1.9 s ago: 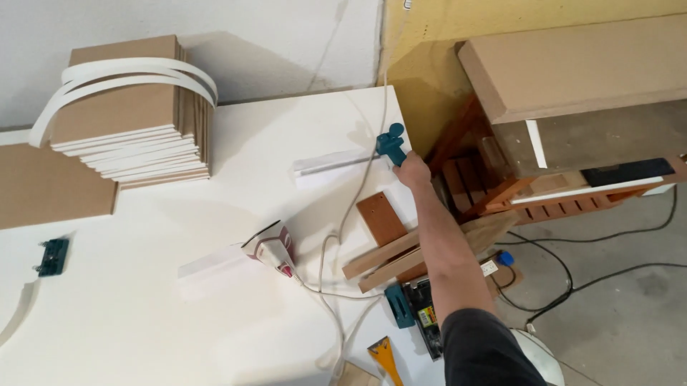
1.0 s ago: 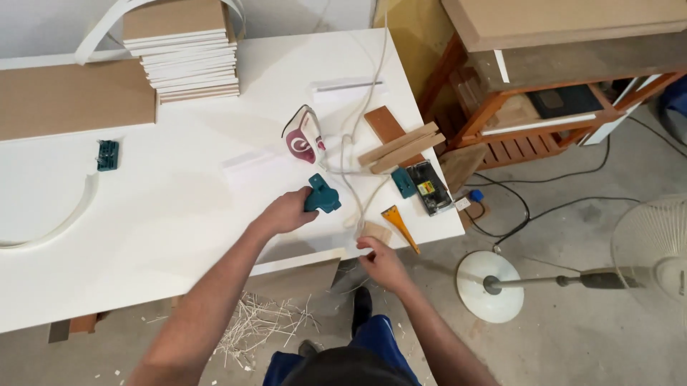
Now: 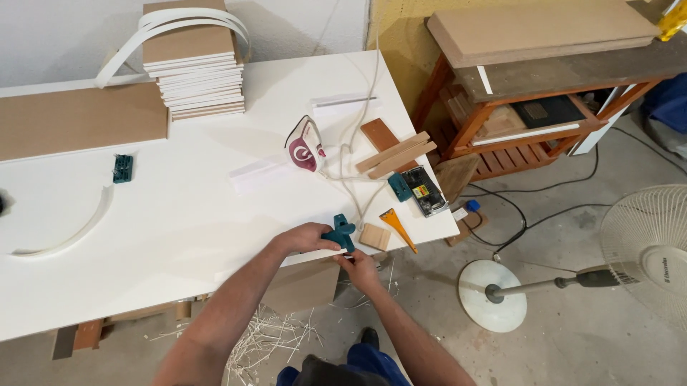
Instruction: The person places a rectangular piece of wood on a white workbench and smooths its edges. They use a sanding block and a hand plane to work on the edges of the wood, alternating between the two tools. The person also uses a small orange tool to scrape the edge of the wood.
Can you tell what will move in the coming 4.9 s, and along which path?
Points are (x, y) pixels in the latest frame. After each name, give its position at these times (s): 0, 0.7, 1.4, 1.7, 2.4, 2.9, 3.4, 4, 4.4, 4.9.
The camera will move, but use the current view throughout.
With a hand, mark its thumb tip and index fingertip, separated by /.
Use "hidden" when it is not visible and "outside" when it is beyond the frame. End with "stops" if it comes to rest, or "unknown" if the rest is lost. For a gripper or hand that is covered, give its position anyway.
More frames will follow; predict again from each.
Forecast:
teal edge-banding end cutter: (341, 233) (342, 248) (343, 246) (350, 236) (354, 263) (272, 321) (235, 295) (220, 286) (223, 270) (220, 268)
long MDF board with white edge: (301, 281) (295, 288) (292, 282) (297, 282) (285, 273) (285, 273) (285, 273) (279, 273) (269, 285) (273, 282)
left hand: (344, 247)/(332, 239) (338, 260)/(331, 245) (327, 259)/(324, 246) (346, 259)/(334, 238) (365, 271)/(354, 245) (305, 310)/(276, 320) (227, 308)/(232, 304) (217, 290)/(227, 297) (217, 273)/(225, 282) (218, 250)/(220, 263)
right hand: (336, 258)/(340, 255) (344, 256)/(344, 256) (343, 249)/(349, 247) (367, 226)/(356, 241) (376, 274)/(370, 260) (325, 328)/(324, 307) (256, 303)/(250, 288) (241, 298)/(237, 271) (237, 285)/(245, 264) (238, 280)/(245, 268)

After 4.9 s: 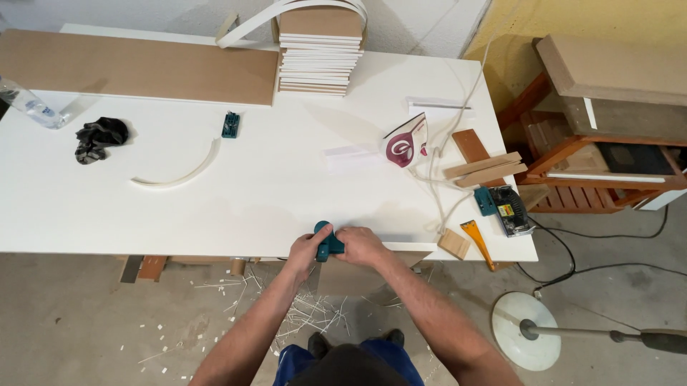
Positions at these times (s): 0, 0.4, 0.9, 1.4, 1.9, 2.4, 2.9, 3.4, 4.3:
teal edge-banding end cutter: (327, 241) (327, 240) (237, 313) (313, 289) (489, 180) (478, 132) stops
long MDF board with white edge: (370, 266) (368, 265) (364, 269) (374, 261) (376, 252) (382, 251) (381, 254) (379, 252) (385, 258)
left hand: (336, 224)/(321, 237) (340, 236)/(320, 237) (224, 312)/(228, 309) (315, 291)/(303, 273) (330, 241)/(320, 248) (331, 243)/(323, 252) (329, 246)/(323, 253) (336, 244)/(321, 250) (353, 243)/(329, 242)
right hand: (335, 256)/(341, 246) (330, 257)/(338, 243) (333, 245)/(333, 234) (338, 318)/(345, 301) (486, 193)/(488, 204) (475, 137)/(471, 148) (481, 137)/(489, 152) (456, 238)/(452, 240) (427, 245)/(431, 245)

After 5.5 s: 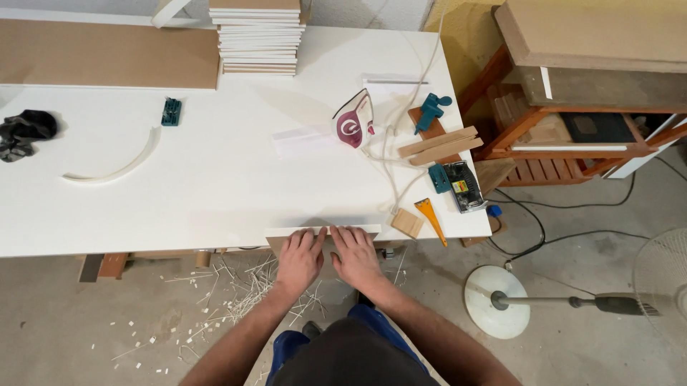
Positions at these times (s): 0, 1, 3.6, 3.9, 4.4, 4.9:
long MDF board with white edge: (324, 240) (322, 246) hidden hidden hidden (307, 286)
small teal edge trimmer: (439, 178) (439, 178) (439, 178) (428, 159) (418, 127) (418, 127)
orange scraper: (430, 218) (430, 218) (425, 207) (419, 177) (419, 141) (419, 141)
small square wooden block: (407, 222) (407, 222) (407, 222) (407, 222) (405, 218) (429, 155)
left hand: (319, 251)/(324, 231) (277, 249)/(281, 233) unknown
right hand: (332, 254)/(330, 229) (363, 251)/(359, 228) (430, 219)/(431, 208) (431, 182)/(428, 175) (415, 229)/(406, 207) (391, 275)/(371, 257)

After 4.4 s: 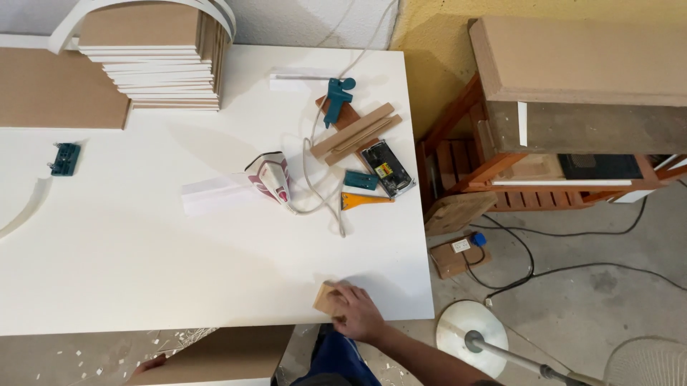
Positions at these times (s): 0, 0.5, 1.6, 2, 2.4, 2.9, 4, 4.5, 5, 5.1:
long MDF board with white edge: hidden (221, 365) (197, 367) (220, 325) (230, 300) (242, 293) (247, 282) (229, 312) (218, 296) (220, 294)
small square wooden block: (330, 298) (371, 211) stops
right hand: (332, 321)/(327, 289) (296, 380)/(281, 349) outside/(388, 374) (387, 363)/(384, 359) (384, 328)/(379, 328) (381, 322)/(375, 323) (385, 317)/(385, 314) (378, 347)/(378, 344) (370, 324)/(370, 330) (372, 322)/(372, 330)

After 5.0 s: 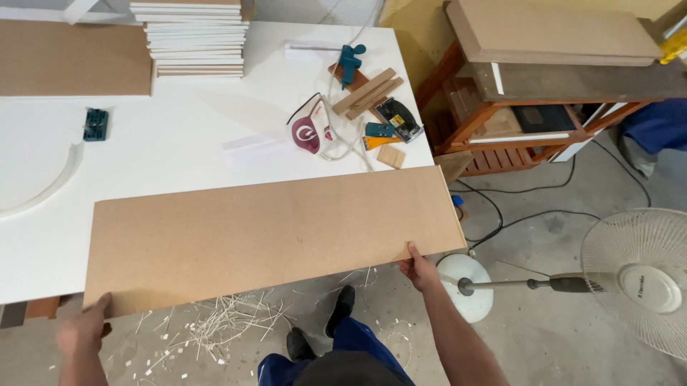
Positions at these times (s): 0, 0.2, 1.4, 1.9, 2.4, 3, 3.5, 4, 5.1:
long MDF board with white edge: (274, 238) (275, 236) (320, 215) (321, 212) (338, 208) (343, 205) (344, 200) (354, 202) (350, 202)
small teal edge trimmer: (379, 130) (379, 130) (382, 117) (472, 232) (469, 240) (452, 192) (460, 143) (474, 245) (470, 154)
left hand: (107, 290)/(107, 324) (112, 291)/(115, 312) unknown
right hand: (411, 242)/(408, 252) (413, 241)/(409, 252) (383, 123)/(379, 112) (475, 229)/(474, 222) (471, 236)/(466, 232) (451, 184)/(449, 184) (458, 137)/(459, 134) (474, 237)/(467, 235) (469, 149)/(471, 146)

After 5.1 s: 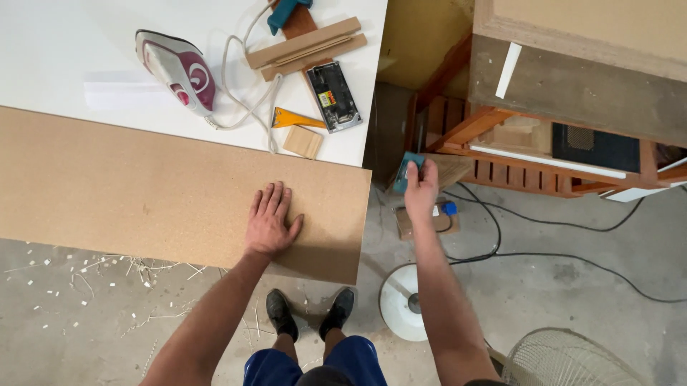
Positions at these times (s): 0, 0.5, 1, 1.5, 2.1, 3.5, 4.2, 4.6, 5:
long MDF board with white edge: (172, 198) (180, 204) (175, 200) (173, 199) (128, 216) (139, 217) (157, 203) (152, 205) (130, 208)
small teal edge trimmer: (408, 173) (359, 291) (371, 204) (406, 163) (380, 283) (361, 290) (405, 143) (300, 122) (288, 102)
black sanding block with yellow label: (333, 96) (333, 96) (333, 96) (333, 96) (333, 96) (333, 96) (333, 96) (333, 96) (345, 106)
left hand: (303, 217)/(290, 189) (302, 216)/(289, 190) (302, 218)/(289, 190) (303, 216)/(290, 189) (369, 292)/(358, 294) (286, 256)/(251, 205) stops
right hand: (409, 165)/(419, 161) (363, 282)/(364, 273) (370, 197)/(375, 194) (408, 156)/(416, 155) (379, 279)/(391, 262) (366, 280)/(365, 272) (402, 134)/(408, 135) (300, 123)/(305, 111) (299, 79)/(305, 66)

